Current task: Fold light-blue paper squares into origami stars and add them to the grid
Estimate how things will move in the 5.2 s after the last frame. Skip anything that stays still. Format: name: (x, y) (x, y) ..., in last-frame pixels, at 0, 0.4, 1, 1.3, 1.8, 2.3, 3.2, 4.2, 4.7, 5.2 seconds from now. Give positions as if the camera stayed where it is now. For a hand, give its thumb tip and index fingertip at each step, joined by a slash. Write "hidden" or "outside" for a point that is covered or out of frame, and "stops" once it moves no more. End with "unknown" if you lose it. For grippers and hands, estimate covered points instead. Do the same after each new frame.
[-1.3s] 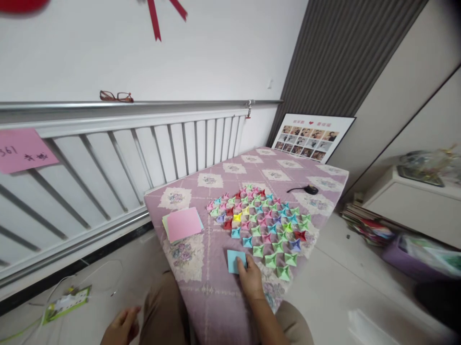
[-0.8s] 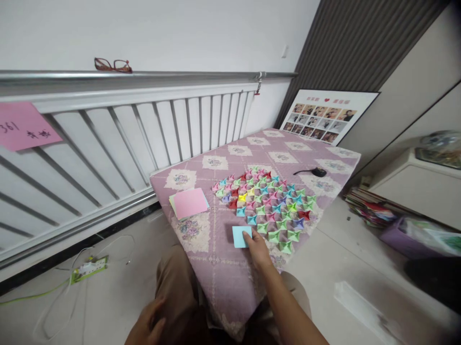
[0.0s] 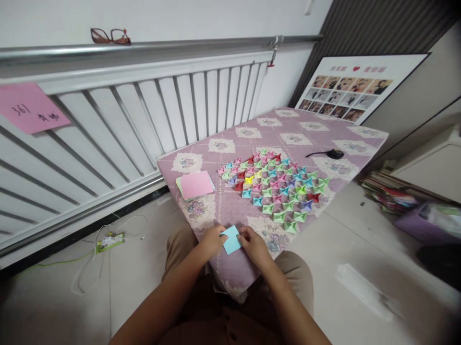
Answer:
left hand: (225, 237)/(227, 235) (223, 236)/(224, 232) (220, 237)/(223, 232) (220, 237)/(223, 232) (219, 236)/(222, 232) (221, 236)/(223, 235) (219, 235)/(222, 238) (218, 240)/(219, 241) (219, 240)/(220, 242) (218, 239)/(222, 239)
right hand: (238, 237)/(237, 234) (233, 237)/(235, 231) (232, 238)/(233, 231) (232, 238)/(234, 231) (234, 237)/(235, 238) (234, 237)/(235, 237) (234, 239)/(235, 243) stops

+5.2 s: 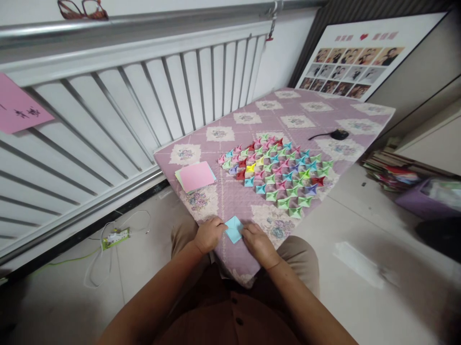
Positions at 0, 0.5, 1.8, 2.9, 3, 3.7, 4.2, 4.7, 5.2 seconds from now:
left hand: (223, 230)/(227, 230) (226, 227)/(227, 228) (224, 230)/(225, 231) (228, 236)/(236, 230) (228, 237)/(236, 230) (227, 237)/(234, 232) (219, 236)/(225, 227) (219, 236)/(224, 227) (237, 249)/(238, 234)
right hand: (243, 234)/(239, 235) (241, 229)/(239, 230) (244, 232)/(244, 237) (244, 232)/(243, 237) (244, 233)/(242, 235) (243, 240)/(235, 231) (231, 244)/(232, 230) (243, 242)/(243, 232) (245, 239)/(244, 232)

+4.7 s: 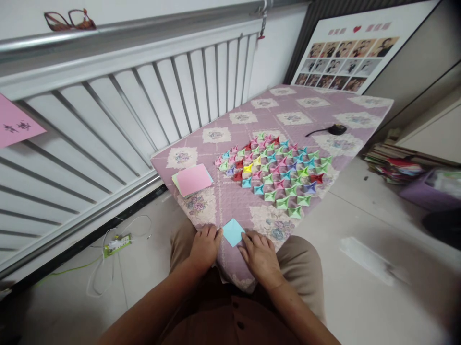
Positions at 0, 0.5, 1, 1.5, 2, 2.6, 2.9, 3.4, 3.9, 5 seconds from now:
left hand: (217, 240)/(222, 230) (236, 253)/(237, 238) (236, 255)/(237, 238) (235, 254)/(236, 238) (234, 255)/(236, 238) (229, 243)/(234, 236) (229, 244)/(236, 234) (230, 249)/(236, 240) (230, 252)/(236, 243) (227, 256)/(234, 243)
right hand: (242, 246)/(242, 235) (244, 242)/(242, 234) (239, 227)/(238, 224) (241, 228)/(240, 230) (239, 229)/(238, 230) (240, 235)/(240, 237) (241, 238)/(237, 237) (242, 240)/(237, 235) (235, 249)/(229, 238) (240, 233)/(245, 228)

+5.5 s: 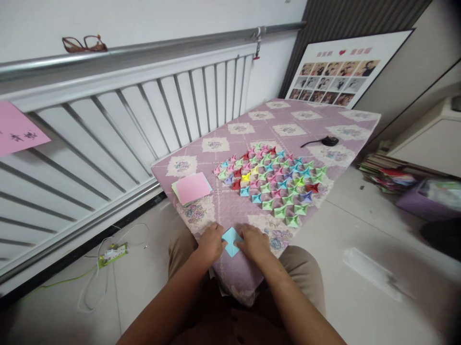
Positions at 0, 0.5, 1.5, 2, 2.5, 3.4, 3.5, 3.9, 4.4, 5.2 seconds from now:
left hand: (225, 242)/(224, 235) (225, 242)/(224, 238) (225, 235)/(228, 235) (228, 251)/(228, 252) (226, 250)/(224, 254) (226, 245)/(221, 248) (226, 245)/(221, 247) (226, 243)/(221, 245) (226, 244)/(221, 245) (223, 246)/(220, 247)
right hand: (238, 243)/(241, 237) (238, 243)/(242, 238) (237, 235)/(235, 236) (239, 251)/(236, 252) (241, 249)/(243, 251) (241, 244)/(247, 249) (241, 243)/(247, 249) (241, 244)/(247, 249) (238, 245)/(234, 242) (238, 247)/(231, 243)

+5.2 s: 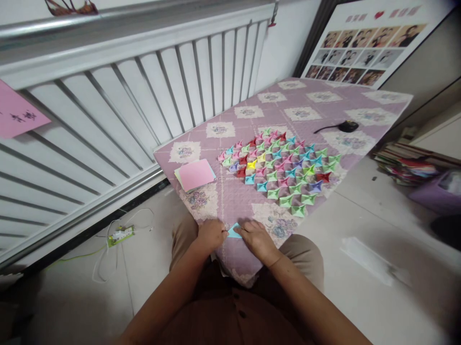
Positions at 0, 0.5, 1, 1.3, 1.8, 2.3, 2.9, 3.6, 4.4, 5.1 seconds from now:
left hand: (226, 233)/(223, 233) (226, 234)/(221, 232) (227, 233)/(221, 231) (228, 232)/(221, 229) (229, 234)/(231, 233) (233, 242)/(239, 235) (232, 245)/(240, 236) (232, 245)/(239, 236) (224, 248)/(228, 237) (223, 247)/(228, 237)
right hand: (241, 234)/(234, 230) (238, 235)/(234, 230) (236, 234)/(235, 230) (236, 234)/(235, 229) (236, 234)/(236, 230) (242, 235)/(244, 232) (245, 234)/(249, 232) (256, 232)/(255, 234) (238, 247)/(234, 235) (232, 239)/(233, 221)

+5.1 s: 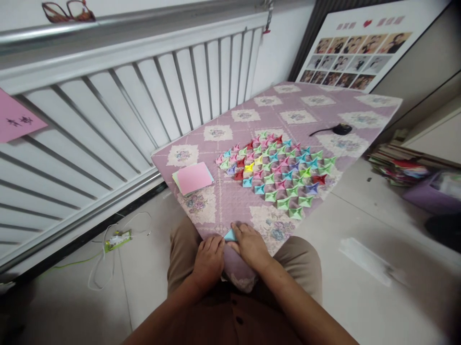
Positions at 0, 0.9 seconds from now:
left hand: (221, 251)/(225, 240) (227, 241)/(230, 237)

